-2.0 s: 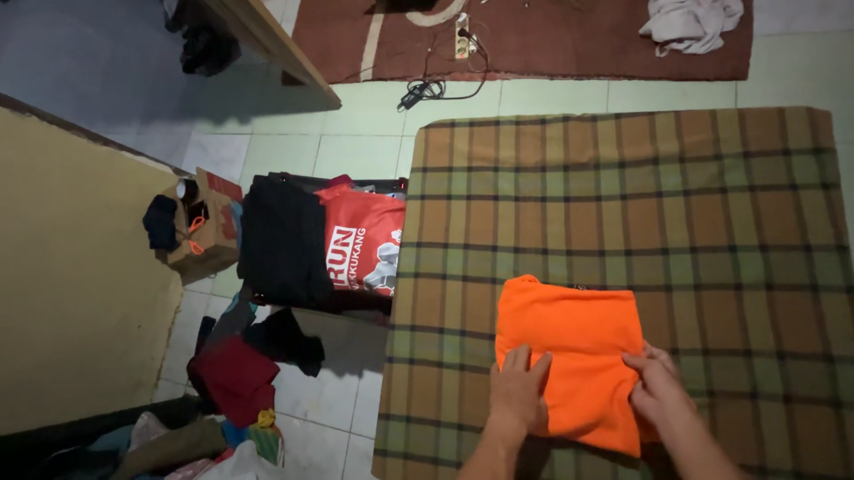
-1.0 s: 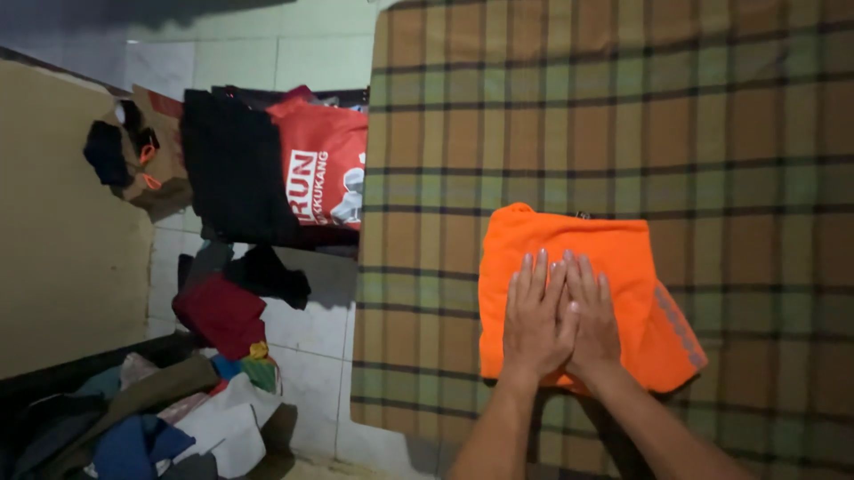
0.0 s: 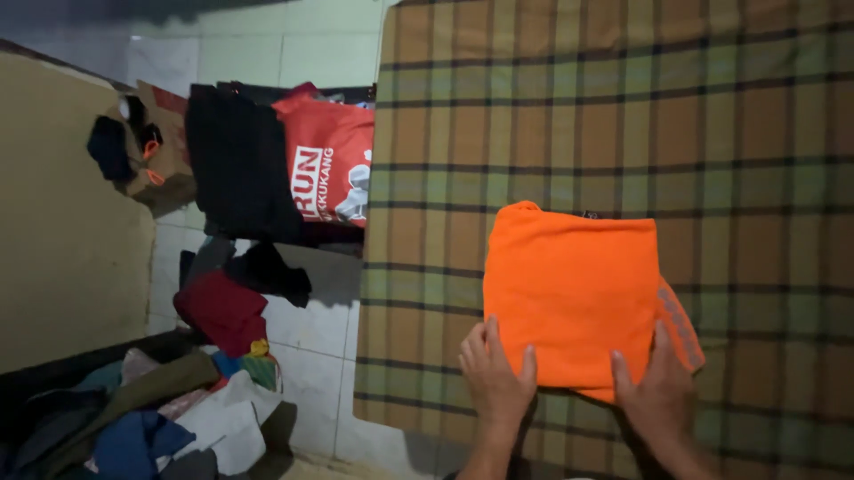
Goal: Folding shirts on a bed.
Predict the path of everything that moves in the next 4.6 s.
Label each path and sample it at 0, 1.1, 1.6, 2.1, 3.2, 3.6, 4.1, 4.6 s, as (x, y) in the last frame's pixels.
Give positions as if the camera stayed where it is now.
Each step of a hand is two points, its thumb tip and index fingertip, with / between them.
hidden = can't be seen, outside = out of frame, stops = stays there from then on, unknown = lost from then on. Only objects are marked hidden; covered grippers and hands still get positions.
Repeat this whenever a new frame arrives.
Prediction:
orange shirt: (574, 300) (569, 300) (565, 301) (567, 272) (544, 343) (583, 283) (504, 374) (416, 398)
left hand: (530, 347)/(495, 314) (498, 366)/(488, 356) (497, 332)/(470, 300) (557, 256)/(544, 215) (469, 340)/(486, 322) (454, 330)/(505, 306) (394, 392)/(404, 308) (327, 434)/(260, 345)
right hand: (613, 353)/(658, 320) (639, 400)/(644, 387) (700, 351)/(715, 341) (548, 257)/(559, 206) (600, 299)/(605, 289) (745, 284)/(633, 271) (715, 333)/(607, 268) (490, 380)/(501, 258)

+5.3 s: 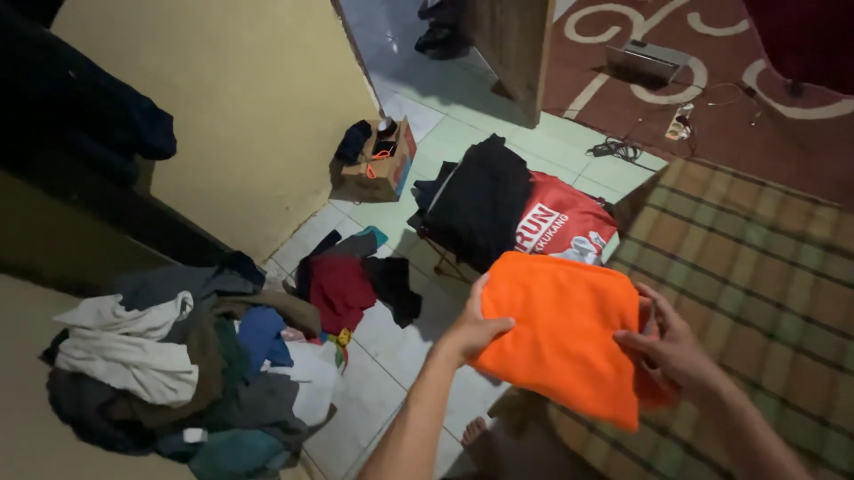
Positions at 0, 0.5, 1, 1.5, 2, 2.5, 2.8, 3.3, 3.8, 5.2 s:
orange shirt: (560, 333) (490, 306) (466, 289) (479, 261) (515, 246) (537, 239) (547, 244) (554, 249) (570, 245) (568, 238)
left hand: (513, 323)/(490, 274) (432, 290)/(418, 246) (413, 275)/(397, 239) (429, 239)/(417, 203) (474, 212)/(472, 180) (505, 198)/(505, 168) (516, 206)/(518, 178) (521, 215)/(527, 186) (573, 201)/(577, 185) (532, 224)/(536, 204)
right hand: (619, 335)/(632, 285) (525, 302)/(544, 259) (496, 272)/(508, 232) (507, 247)/(524, 214) (543, 231)/(569, 207) (567, 228)/(596, 209) (576, 231)/(605, 216) (575, 250)/(613, 235) (554, 221)/(578, 204) (568, 247)/(586, 234)

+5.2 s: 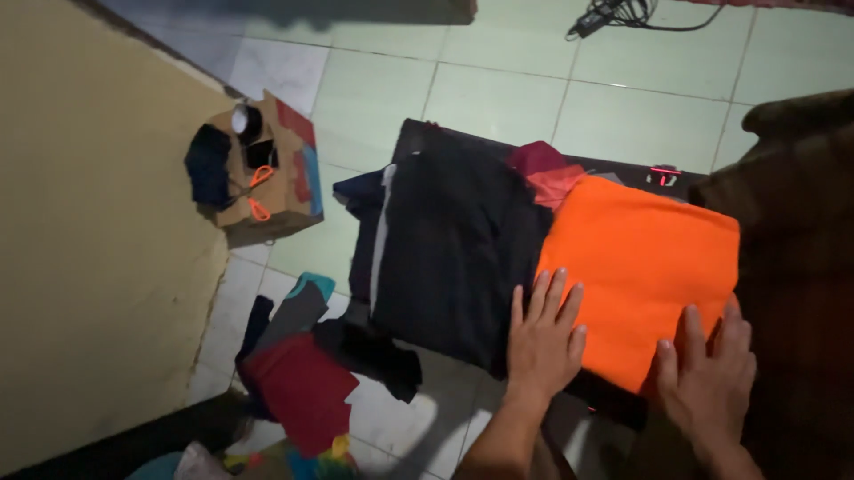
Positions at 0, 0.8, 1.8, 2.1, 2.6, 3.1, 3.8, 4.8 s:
small black garment: (372, 356) (372, 356) (372, 356) (372, 356) (372, 356) (340, 345) (336, 336) (120, 366)
left hand: (583, 329)/(575, 282) (353, 409)/(334, 382) (214, 431)/(195, 414) (200, 422)/(185, 409) (213, 407)/(203, 396) (241, 377)/(235, 369) (274, 379)/(263, 367) (99, 364)/(96, 350)
right hand: (664, 346)/(692, 311) (432, 377)/(425, 339) (291, 389)/(278, 358) (297, 352)/(283, 323) (324, 310)/(331, 298) (335, 339)/(339, 330) (330, 316)/(316, 335) (78, 298)/(119, 275)

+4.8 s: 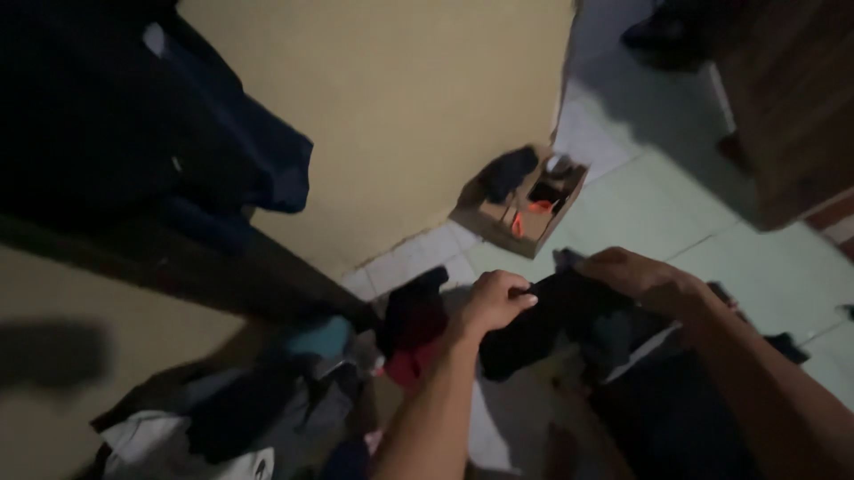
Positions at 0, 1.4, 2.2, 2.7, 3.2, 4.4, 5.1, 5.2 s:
small black garment: (554, 317) (614, 322) (772, 464) outside outside outside outside outside
left hand: (532, 300)/(525, 287) (658, 277)/(668, 249) outside outside outside unknown
right hand: (588, 269)/(587, 268) (732, 329)/(717, 304) outside outside unknown

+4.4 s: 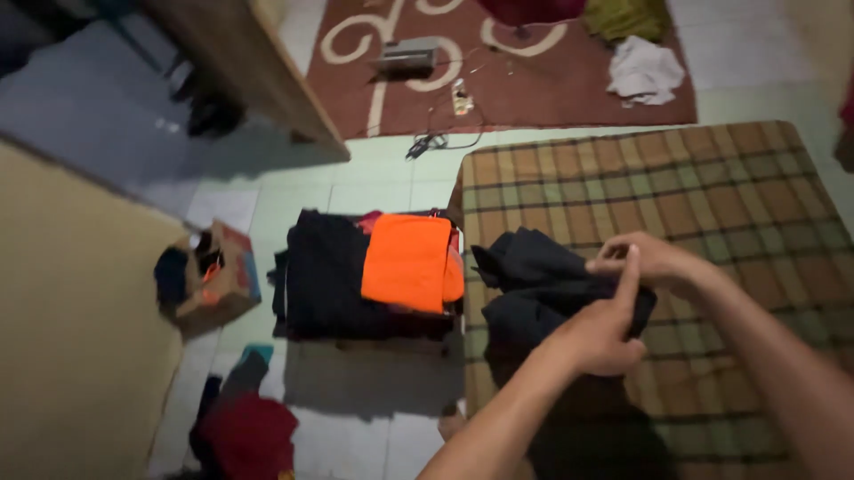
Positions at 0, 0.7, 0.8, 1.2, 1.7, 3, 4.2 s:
small black garment: (550, 287) (590, 321) (592, 319) (616, 295) (661, 287) (744, 234) (693, 249)
left hand: (635, 340)/(615, 245) (707, 384)/(702, 287) (683, 368)/(675, 285) (583, 346)/(554, 316) (639, 244)/(640, 249) (620, 260)/(616, 254) (629, 288)/(619, 268)
right hand: (589, 264)/(605, 271) (663, 298)/(664, 285) (667, 266)/(669, 253) (693, 231)/(698, 217) (659, 264)/(653, 257) outside (832, 173)/(822, 149)

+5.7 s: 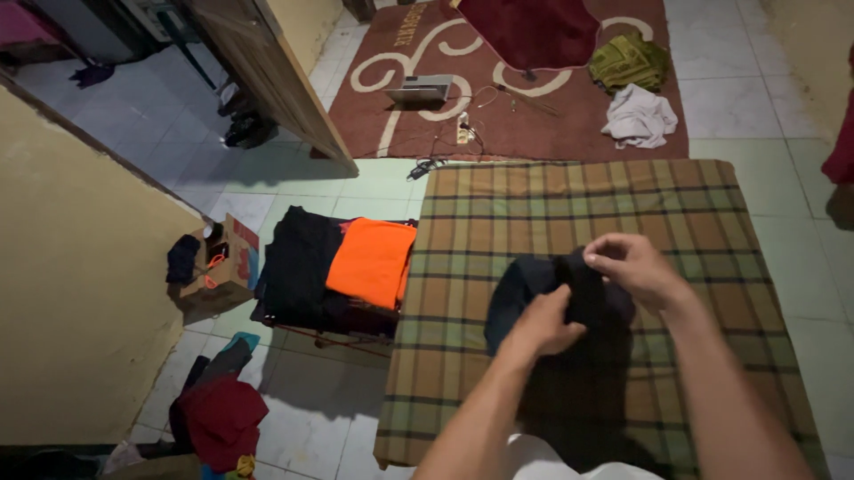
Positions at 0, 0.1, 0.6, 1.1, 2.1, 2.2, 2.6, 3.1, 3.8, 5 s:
small black garment: (560, 293) (559, 293) (562, 296) (569, 309) (575, 305) (575, 304) (568, 319) (565, 317) (568, 316) (564, 324)
left hand: (583, 326)/(572, 295) (579, 323)/(570, 297) (589, 322)/(576, 316) (562, 314)/(557, 310) (546, 305)/(545, 304) (555, 306)/(550, 291) (593, 300)/(578, 289) (579, 286)/(576, 277) (582, 289)/(577, 278) (570, 298)/(566, 285)
right hand: (587, 259)/(585, 259) (585, 255)/(584, 253) (583, 281)/(596, 280) (603, 274)/(597, 276) (637, 261)/(626, 256) (628, 264)/(619, 257) (592, 269)/(591, 277) (587, 283)/(583, 280) (592, 265)/(592, 262) (580, 291)/(574, 284)

